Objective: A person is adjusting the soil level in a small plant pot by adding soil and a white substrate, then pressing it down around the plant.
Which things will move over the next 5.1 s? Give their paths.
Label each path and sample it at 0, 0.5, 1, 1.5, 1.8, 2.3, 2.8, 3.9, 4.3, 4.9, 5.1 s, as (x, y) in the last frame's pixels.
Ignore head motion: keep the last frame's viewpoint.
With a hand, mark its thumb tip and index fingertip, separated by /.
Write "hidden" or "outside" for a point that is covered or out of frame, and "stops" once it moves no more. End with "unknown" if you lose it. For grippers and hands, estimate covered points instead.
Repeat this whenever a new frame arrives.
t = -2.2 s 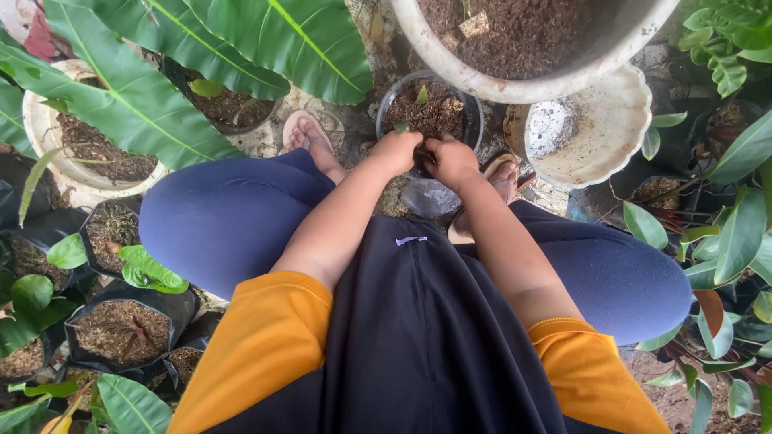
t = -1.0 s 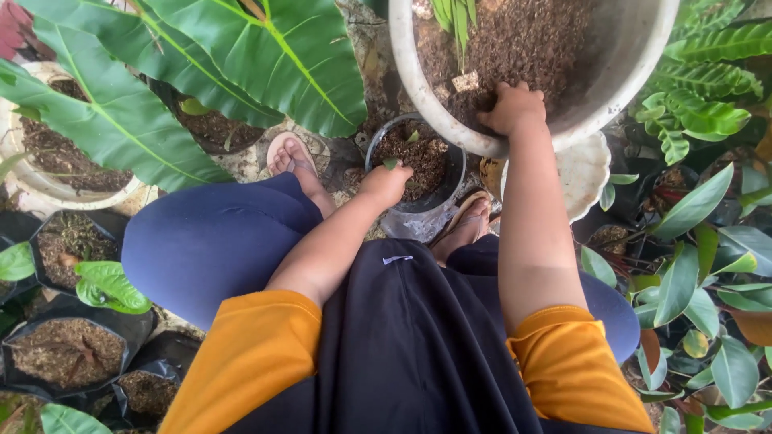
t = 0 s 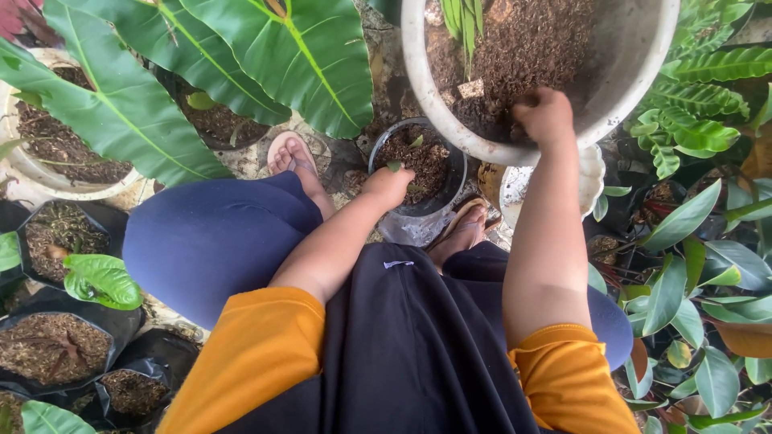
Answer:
left hand: (399, 183)/(409, 183) (393, 182)/(408, 186) (400, 181)/(408, 173) (405, 182)/(407, 175) (406, 184)/(408, 176) (406, 184)/(409, 175) (406, 190)/(405, 186) (394, 190)/(409, 181) (389, 182)/(398, 177) (386, 187)/(382, 189) (382, 183)/(381, 188)
right hand: (512, 113)/(519, 103) (532, 113)/(521, 106) (440, 179)/(444, 177) (417, 198)/(425, 187) (407, 200)/(418, 188) (409, 202)/(411, 196) (399, 213)/(397, 209) (430, 213)/(432, 204) (437, 187)/(435, 186) (441, 181)/(435, 182) (445, 176)/(442, 164)

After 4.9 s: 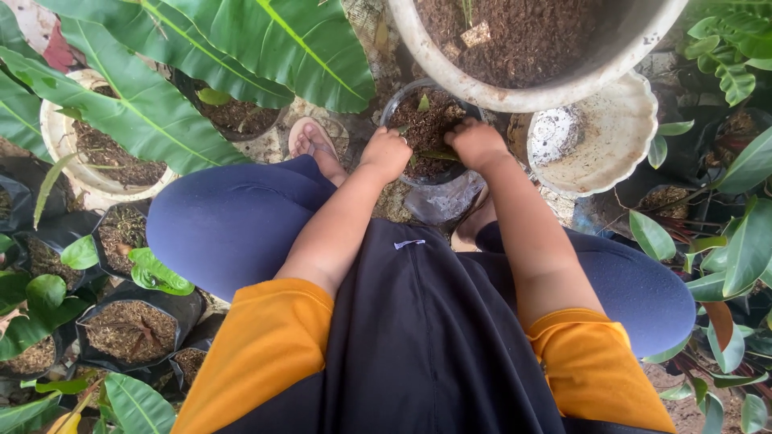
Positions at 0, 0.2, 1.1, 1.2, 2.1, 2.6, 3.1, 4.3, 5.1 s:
left hand: (402, 156)/(400, 158) (397, 153)/(398, 158) (398, 156)/(395, 160) (400, 157)/(395, 158) (400, 157)/(398, 162) (402, 165)/(393, 168) (387, 141)/(379, 129) (410, 119)/(405, 120) (432, 73)/(432, 53)
right hand: (459, 142)/(454, 144) (461, 135)/(458, 123) (419, 143)/(418, 136) (414, 144)/(415, 139) (435, 167)/(441, 150) (464, 135)/(481, 134) (472, 152)/(485, 149) (461, 140)/(456, 127) (466, 13)/outside

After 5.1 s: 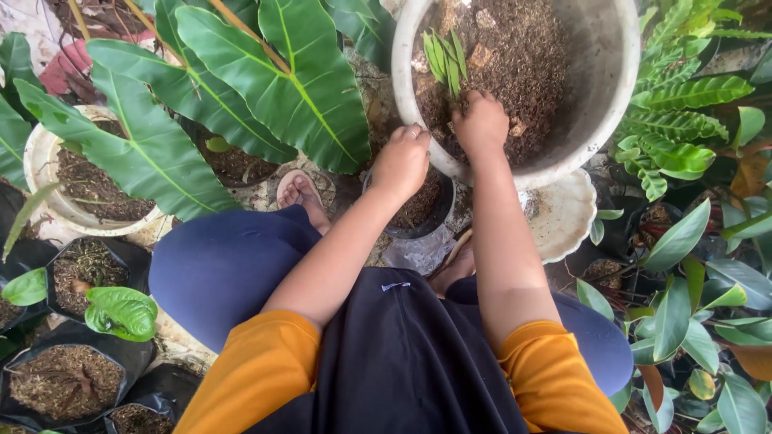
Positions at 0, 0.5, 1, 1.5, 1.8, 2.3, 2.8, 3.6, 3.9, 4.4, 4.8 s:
green leaf cutting: (452, 75) (468, 84) (459, 125) (430, 125) stops
left hand: (427, 154)/(428, 138) (430, 157)/(427, 143) (459, 138)/(459, 131) (428, 129)/(432, 130) stops
right hand: (455, 110)/(463, 101) (489, 102)/(486, 97) (484, 144)/(479, 133) (456, 154)/(474, 126) (463, 154)/(470, 131) (471, 130)/(464, 116) (459, 147)/(460, 130) (491, 140)/(493, 128) (483, 154)/(496, 131) (476, 166)/(495, 147) (480, 157)/(490, 144)

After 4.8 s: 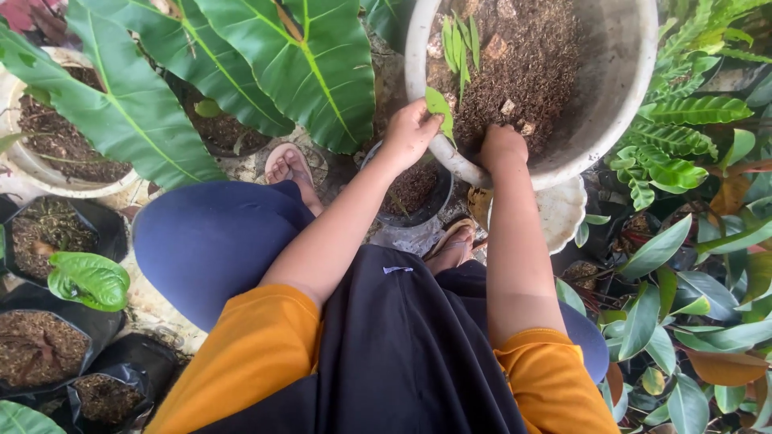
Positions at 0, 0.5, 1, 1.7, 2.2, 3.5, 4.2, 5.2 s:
green leaf cutting: (439, 111) (442, 119) (446, 204) (414, 194) (407, 194) (412, 193) (419, 188) (420, 186)
left hand: (439, 117)/(444, 116) (445, 126)/(444, 133) (441, 212)/(447, 205) (412, 195)/(416, 193) (403, 195)/(408, 191) (405, 190)/(416, 187) (409, 189)/(419, 186) (409, 183)/(412, 178)
right hand: (482, 149)/(494, 138) (536, 115)/(553, 113) (484, 186)/(488, 176) (425, 185)/(434, 182) (420, 186)/(432, 178) (421, 198)/(425, 190) (419, 192)/(418, 192) (424, 190)/(423, 187)

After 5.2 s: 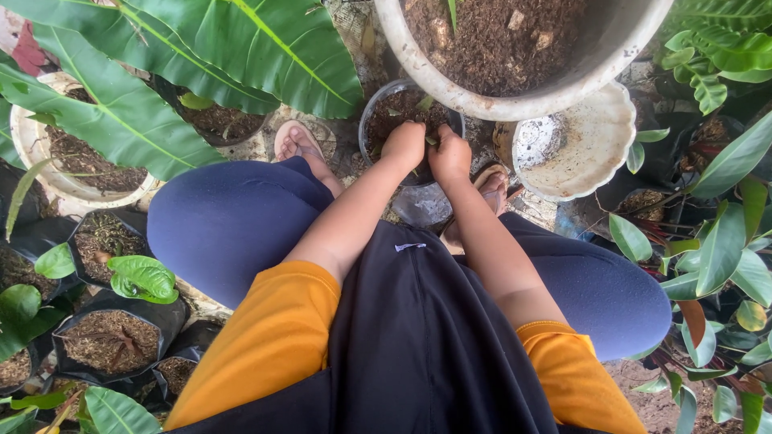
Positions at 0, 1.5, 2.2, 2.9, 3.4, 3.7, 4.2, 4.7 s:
left hand: (417, 139)/(421, 133) (403, 142)/(423, 126) (411, 145)/(424, 126) (395, 147)/(419, 124) (407, 146)/(409, 137) (413, 144)/(423, 133) stops
right hand: (435, 144)/(434, 140) (459, 70)/(459, 37) (462, 48)/(479, 12) (522, 57)/(520, 46) (448, 145)/(452, 141) (447, 129)/(454, 126) (431, 131)/(443, 121) (444, 137)/(443, 126)

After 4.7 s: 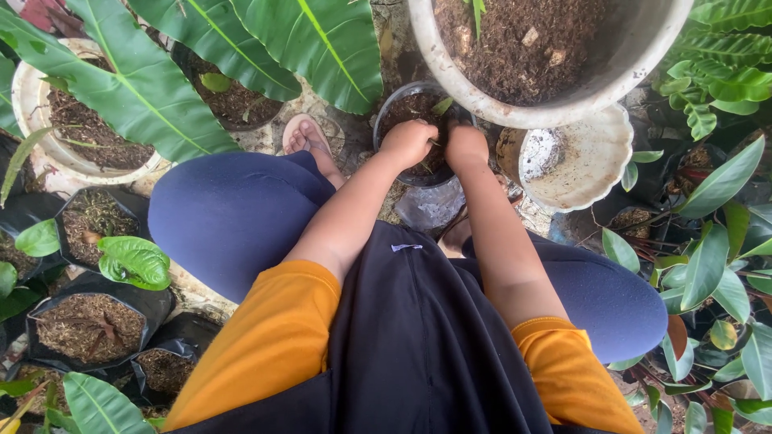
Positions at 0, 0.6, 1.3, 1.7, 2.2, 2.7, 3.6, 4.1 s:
right hand: (454, 139)/(453, 129) (444, 173)/(443, 152) (433, 177)/(428, 164) (442, 184)/(434, 178) (445, 133)/(439, 129) (442, 135)/(432, 138) (448, 153)/(445, 143) (442, 139)/(440, 141)

